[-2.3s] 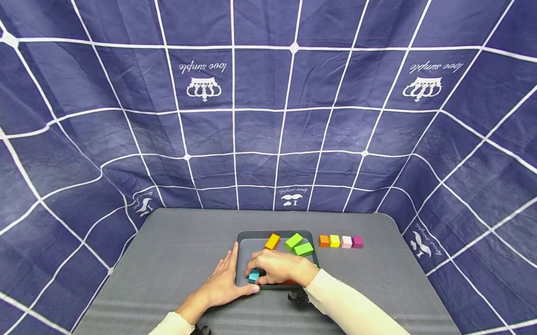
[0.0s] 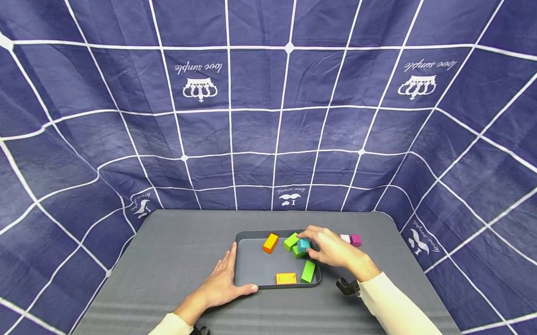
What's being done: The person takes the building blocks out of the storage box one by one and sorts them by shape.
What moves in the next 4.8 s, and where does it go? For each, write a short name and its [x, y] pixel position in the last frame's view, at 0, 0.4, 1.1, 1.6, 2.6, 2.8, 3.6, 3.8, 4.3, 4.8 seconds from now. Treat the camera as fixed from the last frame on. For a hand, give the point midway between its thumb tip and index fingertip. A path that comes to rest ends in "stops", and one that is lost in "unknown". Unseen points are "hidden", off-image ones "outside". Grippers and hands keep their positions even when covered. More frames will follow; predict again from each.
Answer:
cyan cube block: [304, 245] [318, 239] [338, 234] [349, 234] [365, 236] stops
right hand: [300, 247] [316, 241] [337, 236] [349, 236] [366, 238] [368, 239] [366, 244] [366, 243] [362, 238] [349, 238]

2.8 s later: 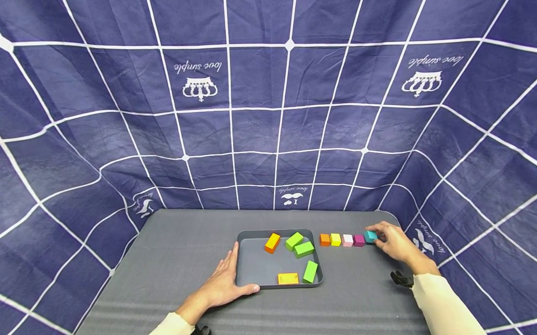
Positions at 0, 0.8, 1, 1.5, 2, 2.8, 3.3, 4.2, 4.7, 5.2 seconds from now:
right hand: [371, 239] [369, 244] [369, 243] [365, 238] [351, 238] [323, 256] [307, 270] [303, 275] [303, 275] [306, 269]

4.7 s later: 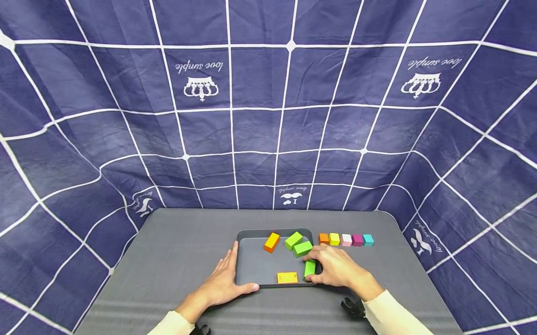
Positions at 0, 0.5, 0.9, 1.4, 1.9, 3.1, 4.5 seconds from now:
green rectangular block: [310, 269] [310, 265] [314, 256] [325, 251] [329, 254] [329, 258] hidden
right hand: [303, 274] [305, 268] [311, 258] [323, 252] [326, 256] [325, 261] [293, 276]

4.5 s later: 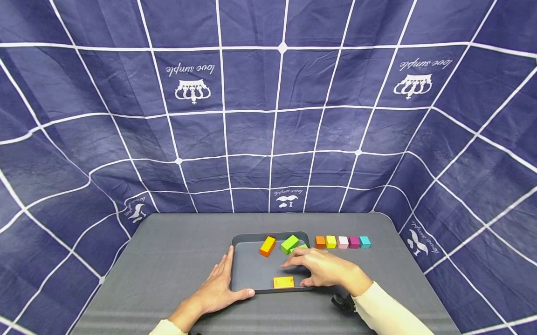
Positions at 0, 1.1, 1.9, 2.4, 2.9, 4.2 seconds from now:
orange rectangular block: [284, 282] [285, 279] [286, 278] [287, 275] [292, 270] [313, 258]
right hand: [289, 281] [282, 283] [282, 283] [282, 280] [287, 273] [309, 261]

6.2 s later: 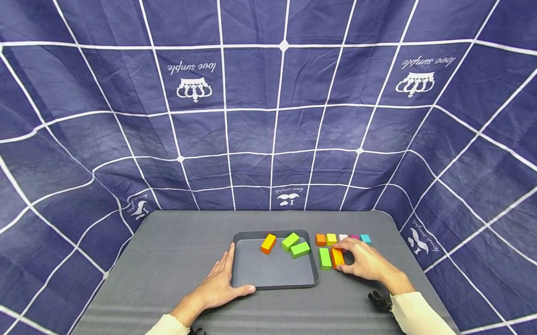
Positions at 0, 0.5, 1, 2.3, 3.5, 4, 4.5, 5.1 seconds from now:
green rectangular block: [300, 249] [300, 249] [300, 249] [299, 250] [293, 264] [292, 264] [296, 257] [308, 252]
right hand: [334, 261] [333, 262] [331, 258] [296, 256] [287, 269] [286, 267] [291, 261] [303, 255]

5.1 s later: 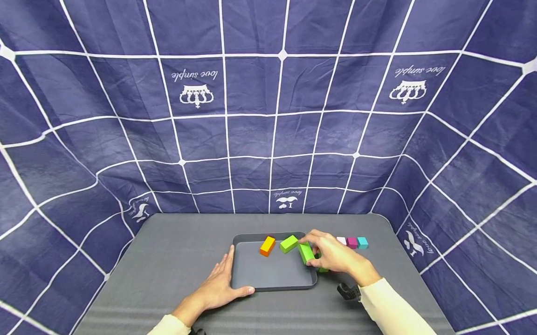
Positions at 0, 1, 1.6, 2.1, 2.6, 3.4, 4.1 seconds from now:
green rectangular block: [306, 253] [327, 252] [340, 252] [346, 256] [347, 260] [347, 260] [344, 255]
right hand: [301, 257] [324, 256] [337, 256] [342, 258] [341, 263] [341, 262] [328, 253]

